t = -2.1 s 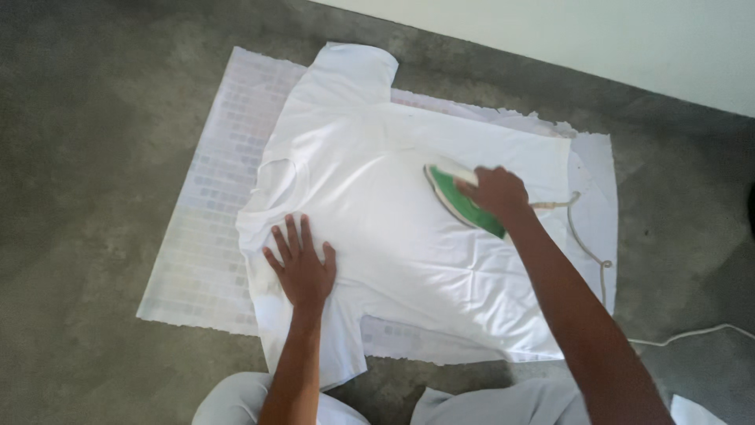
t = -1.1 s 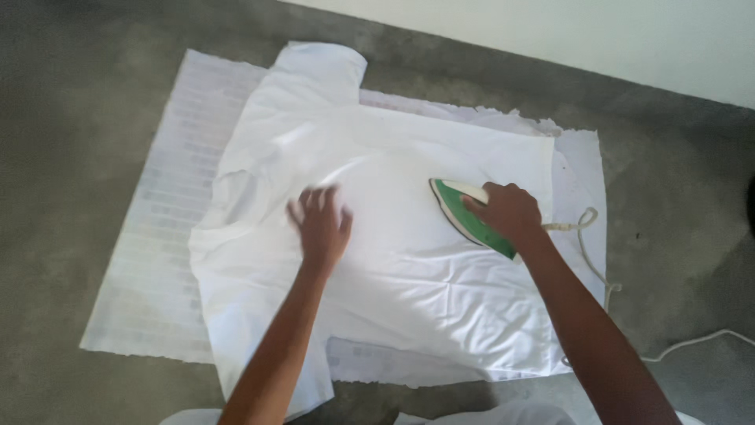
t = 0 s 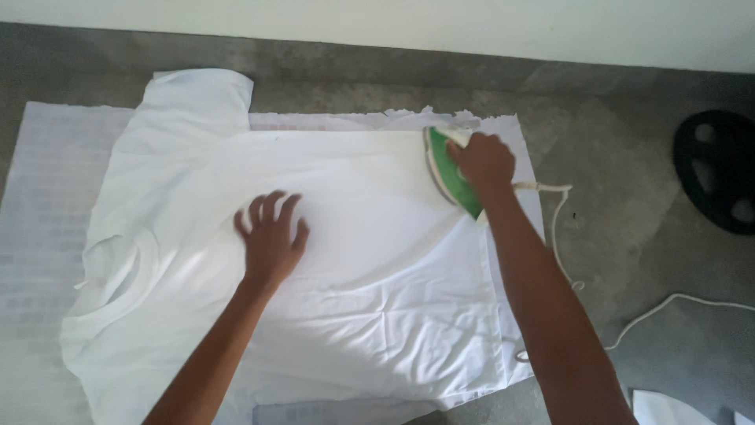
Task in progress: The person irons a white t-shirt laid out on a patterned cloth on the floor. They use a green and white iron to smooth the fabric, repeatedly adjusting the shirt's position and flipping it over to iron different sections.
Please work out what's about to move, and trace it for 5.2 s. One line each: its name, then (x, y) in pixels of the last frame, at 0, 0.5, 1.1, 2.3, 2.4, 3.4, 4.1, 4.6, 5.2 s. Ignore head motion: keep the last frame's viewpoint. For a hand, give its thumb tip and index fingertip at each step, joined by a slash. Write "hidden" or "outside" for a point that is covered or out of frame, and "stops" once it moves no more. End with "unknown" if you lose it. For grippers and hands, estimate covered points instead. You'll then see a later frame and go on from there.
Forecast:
green and white iron: (457, 170) (402, 177) (323, 175) (168, 191) (183, 190) (174, 184) (139, 211) (168, 178) (175, 180)
left hand: (299, 225)/(295, 197) (285, 255)/(272, 214) (281, 254)/(266, 216) (154, 294)/(133, 269) (146, 288)/(119, 261) (130, 217)/(115, 184) (115, 268)/(83, 232) (115, 273)/(83, 240) (115, 276)/(98, 241)
right hand: (440, 144)/(471, 154) (380, 169)/(404, 153) (292, 168)/(328, 154) (117, 183)/(173, 165) (126, 169)/(188, 157) (114, 156)/(187, 147) (82, 200)/(153, 183) (121, 155)/(183, 152) (126, 159)/(191, 155)

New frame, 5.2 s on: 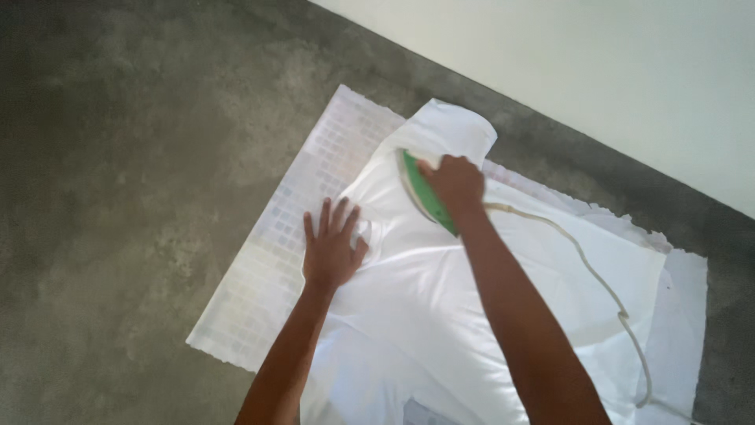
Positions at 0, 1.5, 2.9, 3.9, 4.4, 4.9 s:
green and white iron: (431, 189) (447, 144) (483, 142) (547, 202) (521, 238) (455, 204)
left hand: (360, 241)/(359, 209) (358, 247)/(362, 217) (359, 246)/(358, 225) (355, 230)/(357, 208) (427, 155)/(431, 141) (416, 142)/(426, 126)
right hand: (415, 161)/(445, 173) (426, 125)/(451, 128) (466, 115)/(497, 131) (534, 182)/(562, 194) (506, 224)/(524, 219) (436, 192)/(459, 186)

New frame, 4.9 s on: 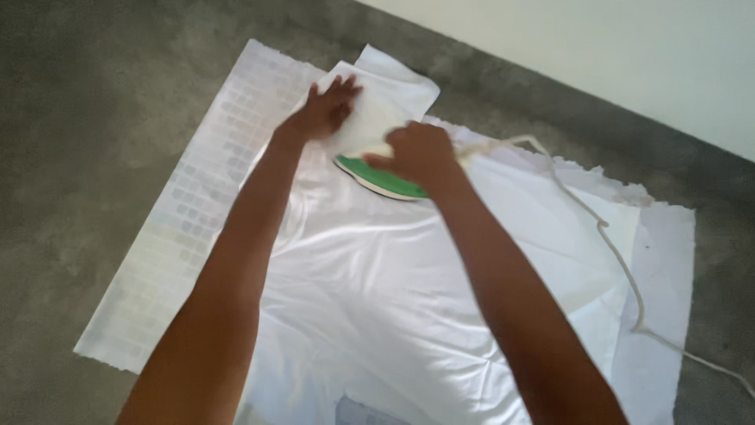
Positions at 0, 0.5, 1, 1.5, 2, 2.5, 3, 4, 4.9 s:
green and white iron: (388, 172) (365, 177) (302, 157) (437, 203) (546, 244) (565, 266) (591, 297) (515, 346) (456, 352)
left hand: (349, 106)/(361, 88) (281, 115)/(292, 103) (272, 248)/(268, 219) (283, 257)/(273, 221) (424, 371)/(455, 362) outside outside outside (323, 391)/(306, 300)
right hand: (360, 159)/(394, 152) (334, 163)/(373, 158) (270, 142)/(311, 136) (413, 195)/(444, 184) (530, 233)/(555, 227) (548, 264)/(564, 247) (575, 299)/(593, 292) (493, 360)/(510, 336) (429, 355)/(465, 333)

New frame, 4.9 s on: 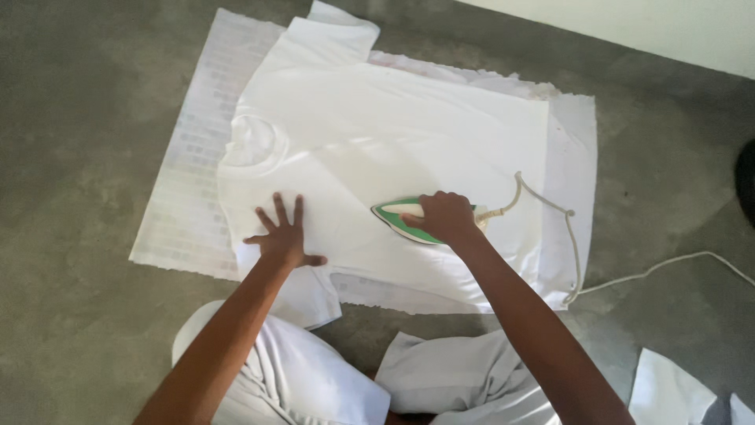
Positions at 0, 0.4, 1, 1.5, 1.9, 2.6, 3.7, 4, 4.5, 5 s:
green and white iron: (419, 220) (369, 203) (359, 174) (331, 155) (430, 187) (373, 144) (448, 245) (437, 231) (507, 277) (499, 289)
left hand: (324, 264)/(299, 199) (278, 199)/(263, 169) (286, 147)/(285, 124) (286, 173)/(267, 119) (309, 169)/(305, 128) (351, 228)/(362, 193) (354, 243)/(358, 186) (375, 261)/(381, 206) (385, 269)/(384, 220) (384, 269)/(385, 220)
right hand: (397, 220)/(426, 209) (350, 201)/(375, 187) (337, 157)/(366, 155) (314, 138)/(342, 134) (413, 180)/(436, 173) (355, 137)/(374, 126) (432, 259)/(447, 247) (420, 236)/(440, 224) (490, 287)/(505, 275) (481, 299)/(497, 287)

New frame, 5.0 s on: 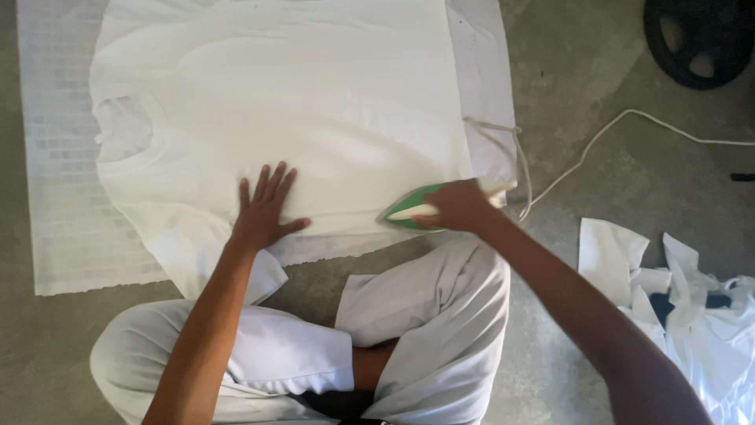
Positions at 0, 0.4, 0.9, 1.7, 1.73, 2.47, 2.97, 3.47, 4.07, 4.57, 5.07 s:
green and white iron: (431, 205) (422, 195) (277, 187) (214, 191) (224, 187) (179, 209) (213, 226) (321, 198) (556, 74) (628, 73) (600, 91)
left hand: (310, 222)/(295, 171) (248, 175)/(239, 146) (146, 168)/(143, 139) (99, 172)/(73, 164) (114, 186)/(79, 177) (85, 228)/(85, 189) (143, 217)/(105, 177) (146, 177)/(120, 155) (181, 168)/(148, 140) unknown
right hand: (414, 221)/(430, 204) (401, 201)/(422, 188) (237, 196)/(256, 172) (162, 194)/(176, 175) (168, 190)/(183, 171) (125, 229)/(137, 208) (176, 248)/(179, 227) (291, 211)/(294, 190) (568, 59)/(570, 70) (629, 71)/(640, 77) (575, 105)/(600, 117)

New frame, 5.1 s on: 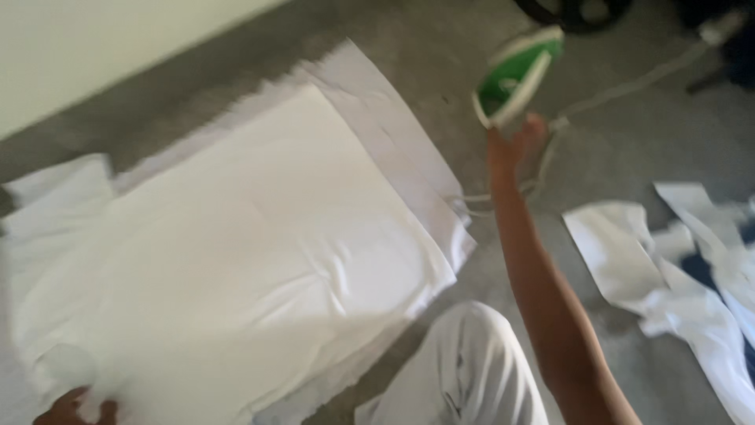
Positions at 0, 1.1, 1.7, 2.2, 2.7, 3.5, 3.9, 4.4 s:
white t-shirt: (218, 272) (223, 276) (228, 258) (244, 240) (236, 230) (224, 228) (219, 243) (202, 247)
left hand: (110, 398)/(83, 389) (33, 391)/(39, 399) (27, 298)/outside (40, 213)/outside unknown
right hand: (495, 117)/(526, 118) (363, 155)/(378, 133) (336, 117)/(342, 105) (318, 71)/(328, 66) (299, 88)/(296, 64) (369, 259)/(363, 249) (388, 257)/(386, 249) (500, 103)/(522, 97)

